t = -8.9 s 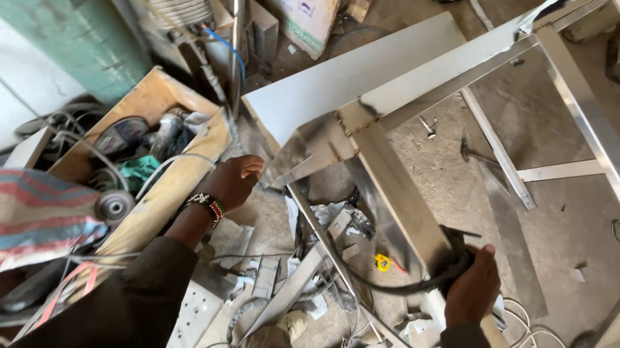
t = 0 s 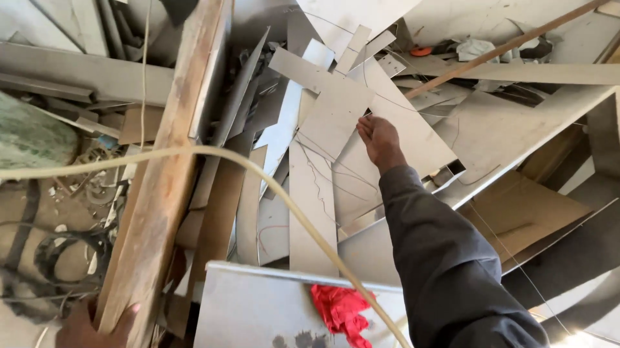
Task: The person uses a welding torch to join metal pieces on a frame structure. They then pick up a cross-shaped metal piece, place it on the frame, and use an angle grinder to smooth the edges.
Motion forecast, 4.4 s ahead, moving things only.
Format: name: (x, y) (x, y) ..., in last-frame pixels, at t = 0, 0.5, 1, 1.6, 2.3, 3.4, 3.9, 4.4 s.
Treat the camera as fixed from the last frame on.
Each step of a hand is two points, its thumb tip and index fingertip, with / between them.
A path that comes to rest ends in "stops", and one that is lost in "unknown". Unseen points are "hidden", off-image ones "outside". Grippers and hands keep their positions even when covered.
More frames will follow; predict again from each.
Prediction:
cross-shaped metal sheet: (337, 106) (327, 108) outside hidden hidden hidden hidden hidden
right hand: (371, 116)/(365, 118) (343, 110)/(344, 113) outside/(479, 28) unknown

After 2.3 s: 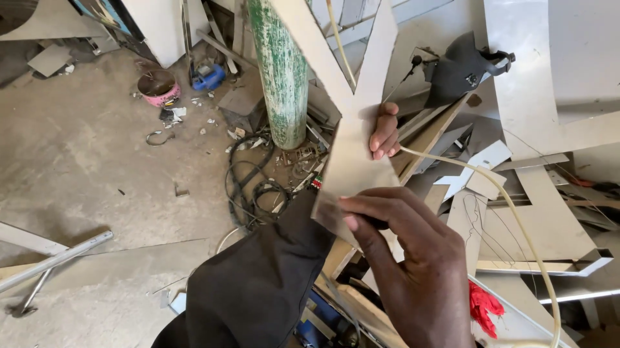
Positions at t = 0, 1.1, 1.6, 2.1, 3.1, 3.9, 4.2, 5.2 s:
cross-shaped metal sheet: (356, 150) (204, 236) (153, 329) outside outside outside outside outside
left hand: (331, 93)/(377, 98) (170, 128)/(243, 122) outside outside outside outside outside outside
right hand: (348, 219)/(344, 206) (327, 259)/(324, 272) (243, 320)/(246, 287) outside outside unknown

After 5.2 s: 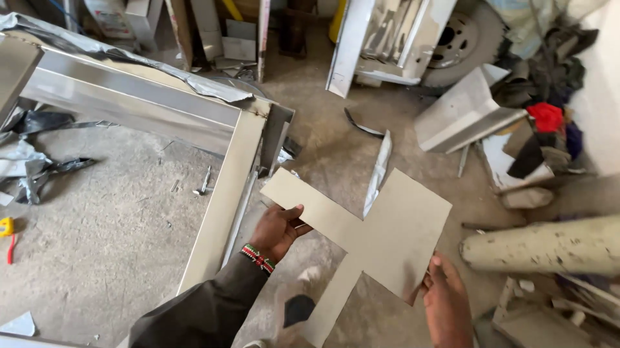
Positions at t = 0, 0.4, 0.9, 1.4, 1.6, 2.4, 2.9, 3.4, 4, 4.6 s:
cross-shaped metal sheet: (386, 242) (390, 150) (367, 120) (356, 118) (354, 112) (351, 115) (355, 117) (354, 120) (353, 119) (350, 115)
left hand: (301, 206)/(308, 199) (316, 149)/(320, 148) (289, 120)/(290, 121) (277, 116)/(277, 120) (276, 113)/(277, 117) (271, 105)/(274, 105) (272, 113)/(273, 113) (271, 116)/(271, 115) (269, 116)/(271, 118) (270, 107)/(274, 109)
right hand: (440, 258)/(430, 251) (418, 147)/(410, 156) (393, 113)/(392, 122) (384, 115)/(386, 121) (381, 111)/(383, 118) (382, 120)/(383, 126) (385, 121)/(385, 126) (386, 123)/(385, 127) (384, 120)/(383, 125) (380, 116)/(380, 122)

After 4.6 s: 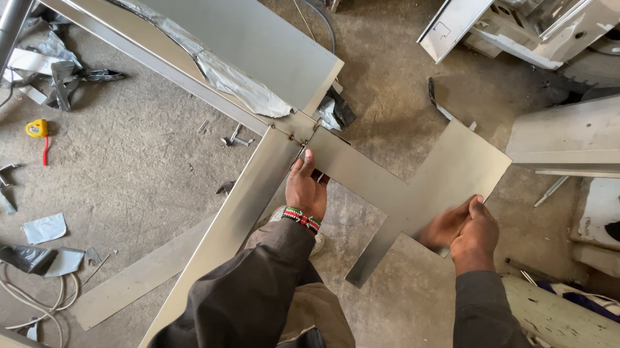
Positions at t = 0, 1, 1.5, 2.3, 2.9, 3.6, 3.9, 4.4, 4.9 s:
cross-shaped metal sheet: (433, 193) (501, 107) (422, 49) (396, 43) (403, 59) (368, 314) outside outside outside
left hand: (309, 150)/(315, 149) (362, 141)/(344, 140) (366, 133)/(350, 145) (369, 126)/(357, 143) (370, 130)/(357, 145) outside outside outside unknown
right hand: (481, 200)/(476, 199) (552, 113)/(558, 112) (462, 32)/(464, 46) (429, 18)/(422, 26) (436, 35)/(424, 44) (429, 330)/(431, 307) outside outside outside

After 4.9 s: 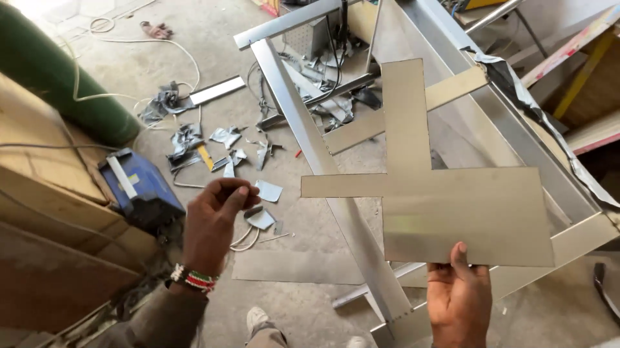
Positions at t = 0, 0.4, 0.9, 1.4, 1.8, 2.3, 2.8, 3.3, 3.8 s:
cross-shaped metal sheet: (441, 203) (367, 126) outside outside outside outside outside outside outside
angle grinder: hidden outside outside outside outside outside outside outside (291, 3)
left hand: (246, 190)/(251, 185) (299, 142)/(300, 145) outside outside outside outside outside outside outside
right hand: (460, 242)/(471, 228) (372, 154)/(388, 144) outside outside outside outside outside outside outside

